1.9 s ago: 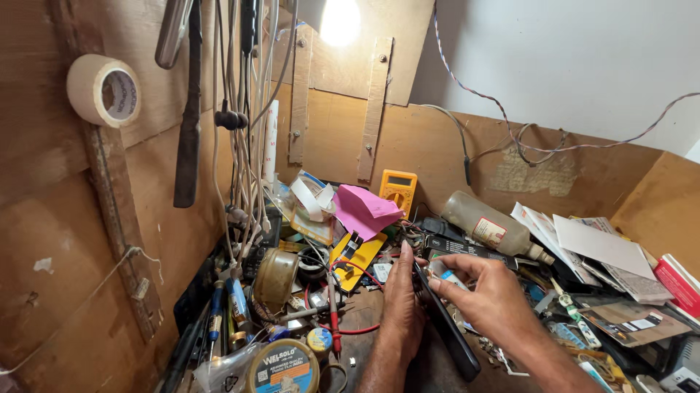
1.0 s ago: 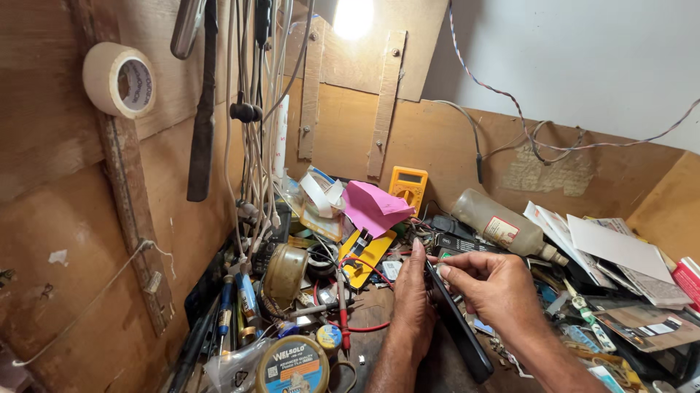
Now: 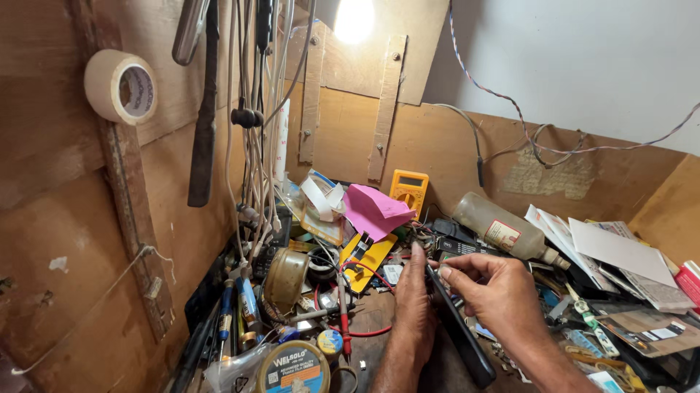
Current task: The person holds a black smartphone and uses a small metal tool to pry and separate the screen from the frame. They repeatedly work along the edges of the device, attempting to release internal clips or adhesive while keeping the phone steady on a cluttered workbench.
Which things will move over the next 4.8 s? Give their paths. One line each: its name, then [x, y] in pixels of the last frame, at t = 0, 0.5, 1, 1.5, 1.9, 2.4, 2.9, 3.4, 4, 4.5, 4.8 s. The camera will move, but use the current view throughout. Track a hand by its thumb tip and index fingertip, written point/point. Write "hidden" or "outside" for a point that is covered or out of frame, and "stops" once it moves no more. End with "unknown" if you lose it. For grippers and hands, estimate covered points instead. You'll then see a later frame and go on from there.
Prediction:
left hand: [411, 250]/[432, 263] [403, 254]/[420, 263] [402, 254]/[418, 262] [403, 253]/[418, 266] [405, 249]/[421, 250] [406, 248]/[427, 248] [404, 248]/[422, 254] [402, 247]/[424, 245] [401, 248]/[420, 256] [406, 248]/[427, 253] [406, 249]/[428, 250]
right hand: [445, 273]/[443, 270] [437, 274]/[438, 272] [433, 271]/[435, 270] [432, 271]/[434, 270] [434, 270]/[438, 264] [434, 268]/[435, 270] [432, 270]/[431, 272] [434, 273]/[433, 274] [433, 277]/[435, 282] [441, 278]/[442, 281] [438, 277]/[450, 286]

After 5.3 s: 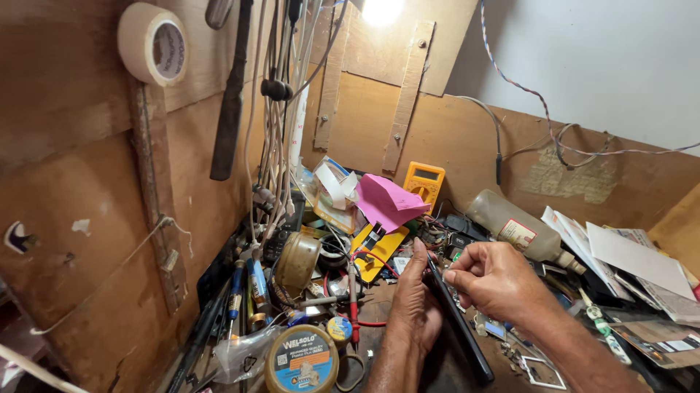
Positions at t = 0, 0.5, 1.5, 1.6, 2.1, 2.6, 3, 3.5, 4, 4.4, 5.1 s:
black smartphone: [457, 320] [470, 318] [442, 301] [440, 305] [473, 276] [436, 268] [429, 268] [429, 268] [434, 269] [440, 271] [442, 275]
small flat metal pry tool: [446, 272] [485, 257] hidden hidden [542, 314] [512, 319] [487, 304] [486, 303] [496, 318] [508, 333] [485, 333]
left hand: [411, 242]/[429, 257] [427, 245]/[447, 244] [394, 238]/[414, 246] [394, 238]/[419, 243] [466, 253]/[470, 259] [440, 247]/[441, 246] [442, 252]/[432, 248] [448, 254]/[429, 251] [456, 259]/[438, 251] [463, 261]/[448, 250] [421, 245]/[439, 256]
right hand: [444, 274]/[453, 281] [485, 251]/[490, 263] [490, 336]/[485, 350] [484, 337]/[474, 349] [509, 303]/[517, 303] [514, 304]/[498, 293] [492, 308]/[492, 297] [488, 310]/[491, 301] [490, 313]/[495, 307] [486, 317]/[492, 315] [488, 323]/[489, 327]

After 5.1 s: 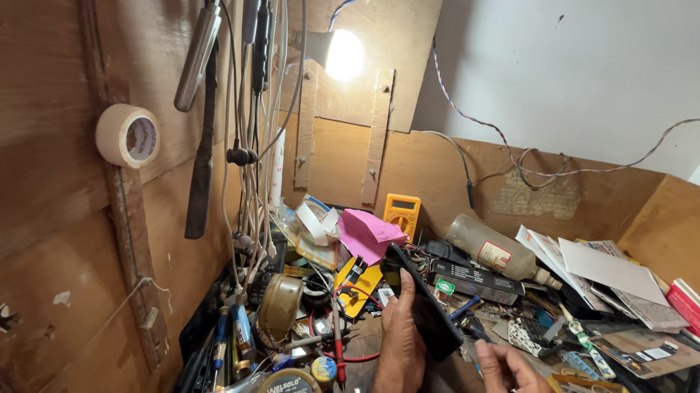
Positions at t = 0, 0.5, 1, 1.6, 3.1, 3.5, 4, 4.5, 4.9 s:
black smartphone: [425, 303] [446, 318] [451, 322] [454, 326] [462, 327] [464, 317] [473, 320] [480, 322] [480, 320]
small flat metal pry tool: [477, 358] [467, 310] [464, 296] [469, 295] [483, 268] [492, 269] [515, 288] [513, 288] [510, 282]
left hand: [402, 275]/[422, 285] [428, 279]/[437, 313] [443, 282]/[437, 316] [450, 285]/[438, 321] [474, 295]/[454, 315] [496, 319]/[452, 311] [506, 340]/[455, 308] [509, 350]/[456, 310] [508, 347]/[457, 304]
right hand: [478, 347]/[481, 352] [479, 310]/[476, 302] [466, 299]/[460, 301] [470, 295]/[469, 300] [486, 268]/[474, 268] [495, 272]/[486, 274] [523, 291]/[502, 276] stops

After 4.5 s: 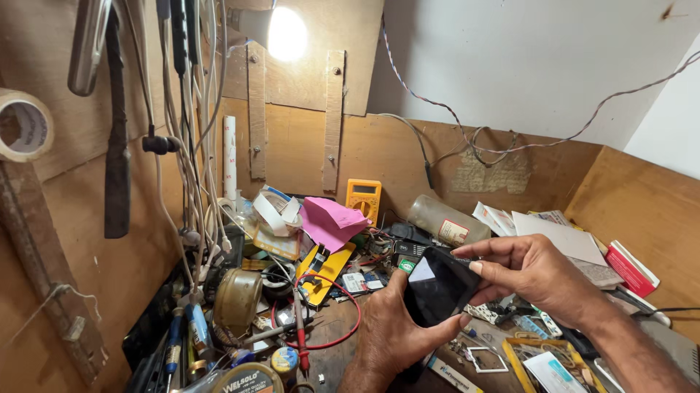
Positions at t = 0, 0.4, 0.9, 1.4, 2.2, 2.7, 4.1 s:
black smartphone: [439, 297] [438, 295] [434, 285] [457, 264] [402, 343] [393, 309] [368, 278]
small flat metal pry tool: [468, 262] [465, 257] hidden hidden hidden [441, 331] [386, 288]
left hand: [464, 321]/[416, 288] [464, 318]/[417, 282] [464, 305]/[410, 280] [422, 275]/[402, 270] [428, 285]/[439, 293] [389, 256]/[388, 278] [343, 249]/[380, 256]
right hand: [474, 264]/[454, 254] [478, 261]/[457, 253] [443, 281]/[441, 266] [477, 265]/[466, 245] [431, 365]/[404, 332] [444, 336]/[447, 319] [388, 298]/[386, 284]

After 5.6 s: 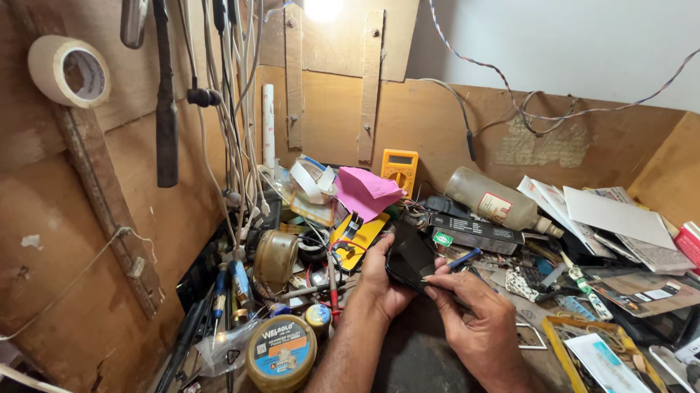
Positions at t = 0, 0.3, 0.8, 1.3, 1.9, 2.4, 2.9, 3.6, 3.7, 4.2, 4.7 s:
black smartphone: [411, 258] [413, 255] [414, 255] [413, 255] [417, 246] [406, 236] [400, 242] [401, 241] [401, 242] [398, 241] [395, 243]
small flat metal pry tool: [429, 285] [426, 284] [426, 284] [426, 286] [488, 266] [460, 266] [449, 267] [452, 273] [452, 274] [455, 269] [454, 267]
left hand: [390, 235]/[428, 243] [394, 235]/[427, 241] [396, 231]/[427, 240] [394, 234]/[429, 242] [400, 236]/[413, 232] [406, 233]/[406, 223] [383, 208]/[402, 213] [381, 209]/[406, 212] [382, 209]/[406, 213] [388, 216]/[407, 213] [387, 217]/[406, 221]
right hand: [430, 291]/[433, 278] [427, 292]/[428, 278] [432, 294]/[430, 277] [435, 297]/[428, 281] [484, 265]/[488, 264] [456, 270]/[454, 265] [448, 274]/[454, 267] [448, 280]/[457, 269] [449, 279]/[457, 268] [451, 283]/[457, 273] [455, 275]/[463, 273]

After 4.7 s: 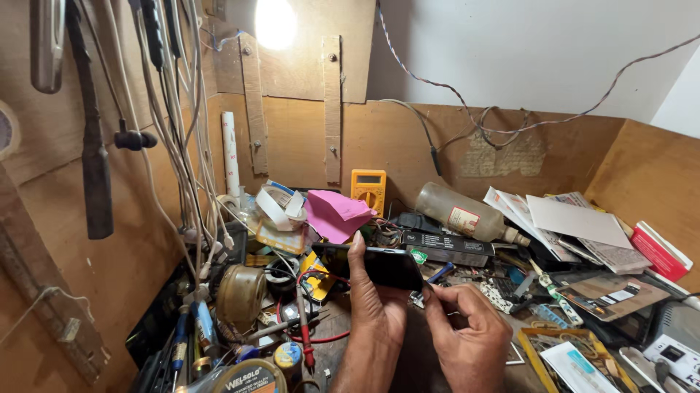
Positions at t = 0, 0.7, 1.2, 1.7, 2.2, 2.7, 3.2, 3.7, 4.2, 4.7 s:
black smartphone: [367, 266] [368, 271] [370, 273] [368, 272] [364, 270] [378, 275] [400, 274] [419, 297] [405, 283] [408, 280]
small flat metal pry tool: [428, 287] [435, 292] [433, 290] [433, 289] [451, 306] [448, 307] [463, 276] [468, 286] [473, 300] [463, 297]
left hand: [357, 240]/[377, 242] [364, 247]/[379, 249] [367, 249]/[381, 252] [365, 250]/[380, 253] [356, 243]/[372, 243] [372, 252]/[392, 248] [379, 268]/[407, 279] [425, 334]/[399, 263] [424, 320]/[399, 246] [429, 312]/[397, 245]
right hand: [429, 295]/[437, 292] [431, 296]/[436, 291] [435, 296]/[441, 293] [430, 292]/[432, 291] [439, 290]/[447, 287] [410, 303]/[428, 299] [432, 275]/[444, 289] [439, 283]/[454, 295] [451, 292]/[443, 301] [444, 296]/[436, 284]

